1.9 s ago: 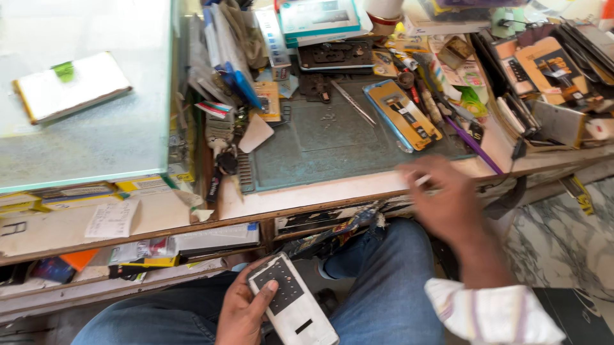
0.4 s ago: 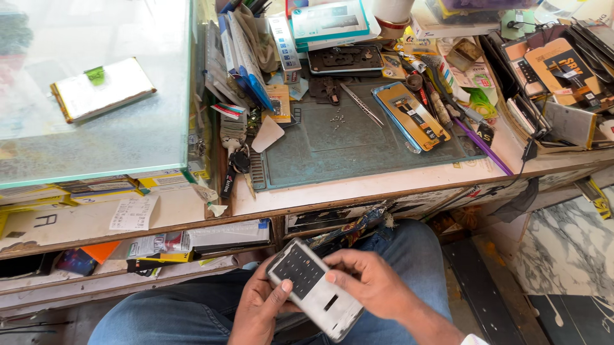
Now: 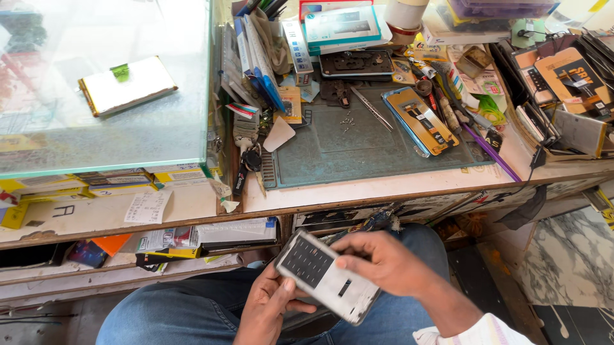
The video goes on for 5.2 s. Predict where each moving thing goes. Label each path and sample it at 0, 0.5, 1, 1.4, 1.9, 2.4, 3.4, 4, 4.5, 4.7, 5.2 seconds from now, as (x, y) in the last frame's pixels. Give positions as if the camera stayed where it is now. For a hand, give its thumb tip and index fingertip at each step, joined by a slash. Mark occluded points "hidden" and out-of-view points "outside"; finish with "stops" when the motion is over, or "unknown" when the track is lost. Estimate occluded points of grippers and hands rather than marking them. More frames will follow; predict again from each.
silver and black phone frame: (328, 278) (315, 278) (317, 282) (331, 241) (332, 168) (337, 170) stops
squeezed white glue tube: (246, 131) (246, 131) (284, 80) (442, 186) (427, 233) (394, 247) (323, 132) (255, 133) stops
gold-backed phone display with flex cable: (422, 121) (422, 121) (422, 121) (422, 121) (422, 121) (422, 121) (422, 121) (422, 121) (419, 120) (420, 119) (379, 216)
left hand: (289, 275)/(298, 255) (285, 267)/(293, 255) (287, 268)/(295, 258) (296, 232)/(306, 223) (306, 177)/(313, 168) (300, 187)/(316, 191) (316, 276)/(326, 278) (323, 284)/(329, 281) (327, 286)/(331, 282) (326, 286)/(330, 282) (337, 298)/(326, 250)
right hand: (337, 262)/(327, 254) (250, 126)/(261, 108) (309, 68)/(327, 77) (464, 181)/(468, 182) (448, 229)/(450, 232) (415, 244)/(418, 244) (338, 110)/(353, 124) (371, 118)/(384, 112) (406, 145)/(437, 117) (408, 145)/(439, 115) (390, 263)/(407, 202)

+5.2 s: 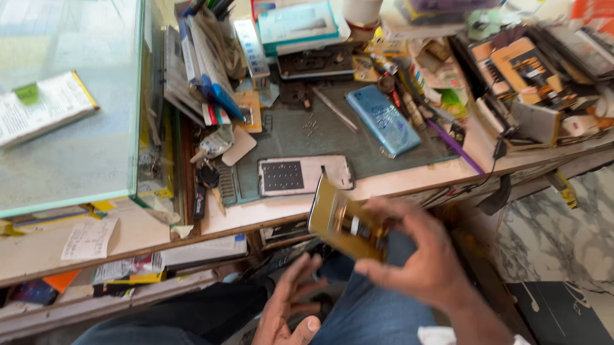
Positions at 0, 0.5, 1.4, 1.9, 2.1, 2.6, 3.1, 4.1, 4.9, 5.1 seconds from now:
gold-backed phone display with flex cable: (347, 222) (290, 302) (242, 301) (244, 302) (244, 302) (249, 302) (264, 307) stops
left hand: (314, 307)/(301, 256) (295, 330)/(276, 260) (201, 305)/(243, 256) (203, 305)/(251, 258) (203, 304)/(247, 257) (210, 299)/(249, 255) (230, 296)/(278, 262) (230, 294)/(284, 269) (238, 295)/(285, 276) (237, 296)/(284, 276)
right hand: (363, 267)/(376, 203) outside/(302, 286) (312, 328)/(308, 319) (307, 335)/(306, 327) (307, 338)/(304, 327) (310, 336)/(313, 324) (315, 298)/(323, 289) (305, 339)/(304, 325) (280, 344)/(283, 331) outside/(283, 333)

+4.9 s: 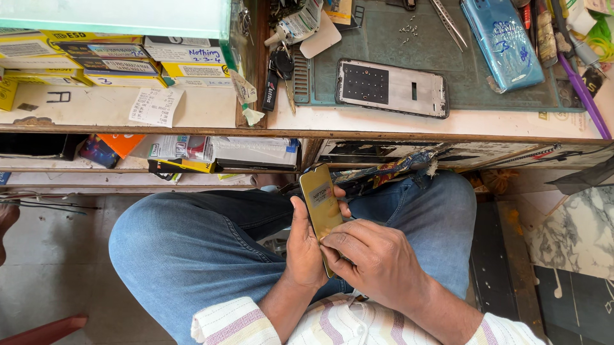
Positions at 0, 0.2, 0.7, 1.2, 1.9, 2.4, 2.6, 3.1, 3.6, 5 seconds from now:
gold-backed phone display with flex cable: (323, 217) (322, 216) (318, 217) (318, 214) (311, 214) (306, 212) (305, 212) (311, 216) (311, 216) (317, 215)
metal tweezers: (448, 21) (448, 21) (448, 21) (448, 21) (448, 21) (448, 21) (448, 21) (448, 21) (448, 21) (385, 257)
left hand: (289, 199)/(338, 194) (288, 200)/(337, 193) (279, 198)/(333, 187) (247, 220)/(326, 166) (285, 198)/(314, 167) (281, 195)/(310, 165) (279, 196)/(308, 166) (287, 197)/(316, 168) (286, 196)/(316, 170) (277, 193)/(323, 166)
right hand: (324, 253)/(330, 243) (323, 254)/(329, 244) (341, 243)/(346, 234) (362, 237)/(352, 232) (422, 168)/(419, 155) (305, 86)/(301, 73) (304, 79)/(301, 64) (396, 143)/(394, 135) (464, 103)/(469, 97) (349, 260)/(358, 244)

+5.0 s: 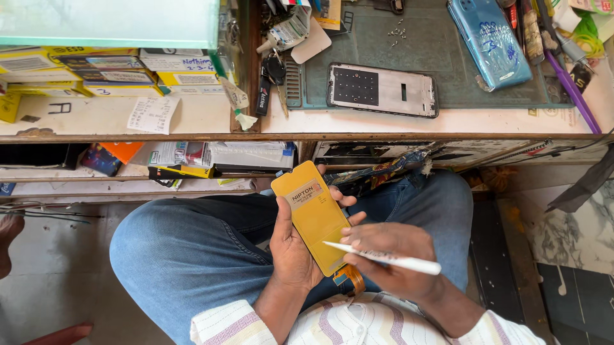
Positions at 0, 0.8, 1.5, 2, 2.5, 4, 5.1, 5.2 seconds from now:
gold-backed phone display with flex cable: (315, 218) (315, 218) (321, 221) (330, 226) (314, 220) (305, 214) (289, 215) (290, 215)
metal tweezers: (382, 257) (358, 274) (364, 269) (491, 202) (453, 210) (538, 84) stops
left hand: (274, 197)/(320, 169) (273, 199)/(316, 175) (276, 198)/(330, 171) (293, 203)/(343, 184) (271, 200)/(322, 170) (251, 200)/(311, 165) (254, 224)/(285, 168) (256, 225)/(287, 168)
right hand: (348, 261)/(356, 245) (330, 269)/(338, 255) (335, 267)/(350, 254) (472, 176)/(494, 185) (423, 215)/(426, 203) (393, 219)/(385, 215) (338, 256)/(339, 240) (335, 257)/(337, 239)

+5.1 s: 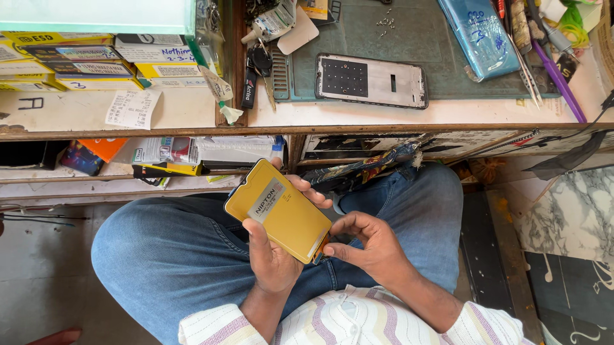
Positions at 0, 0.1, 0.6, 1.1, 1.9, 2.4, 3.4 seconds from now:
gold-backed phone display with flex cable: (279, 211) (280, 211) (281, 211) (281, 211) (292, 208) (306, 207) (311, 223)
left hand: (242, 222)/(274, 163) (244, 222)/(276, 163) (246, 220)/(277, 163) (246, 220)/(278, 164) (289, 201)/(302, 162) (334, 221)/(348, 209) (345, 221)/(352, 200)
right hand: (330, 252)/(331, 235) (327, 253)/(329, 235) (328, 245)/(324, 234) (332, 241)/(326, 236) (342, 231)/(337, 224) (360, 224)/(355, 215) (368, 222)/(370, 217)

